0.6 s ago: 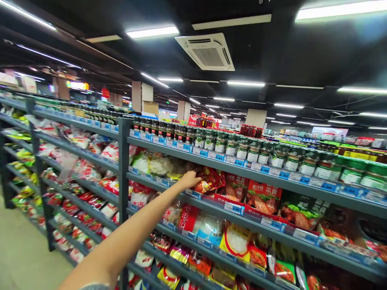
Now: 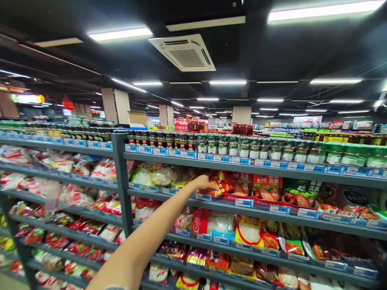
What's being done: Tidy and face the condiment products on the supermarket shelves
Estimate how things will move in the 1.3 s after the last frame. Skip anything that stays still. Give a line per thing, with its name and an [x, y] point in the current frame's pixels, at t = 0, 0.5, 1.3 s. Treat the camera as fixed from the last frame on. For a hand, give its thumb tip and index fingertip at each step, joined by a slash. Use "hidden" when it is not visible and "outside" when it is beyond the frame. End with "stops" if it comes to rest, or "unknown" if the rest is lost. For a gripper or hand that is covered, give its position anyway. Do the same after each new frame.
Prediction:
red and yellow seasoning packet: [220, 184] [192, 179] [208, 179]
left hand: [218, 190]/[215, 178] [193, 178]/[187, 183] [209, 191]/[209, 181]

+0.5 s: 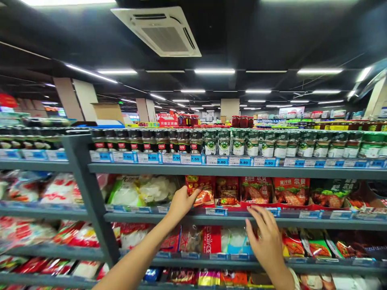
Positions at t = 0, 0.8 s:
red and yellow seasoning packet: [202, 191] [224, 190]
left hand: [200, 187]/[193, 194] [222, 202]/[219, 189]
right hand: [251, 222]/[248, 211] [230, 198]/[239, 184]

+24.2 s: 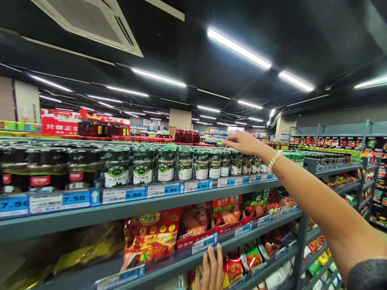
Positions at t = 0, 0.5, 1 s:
left hand: [215, 269]/[219, 246] [217, 272]/[219, 247] [218, 278]/[219, 248]
right hand: [221, 143]/[228, 149] [224, 153]/[225, 154] [226, 156]/[220, 150]

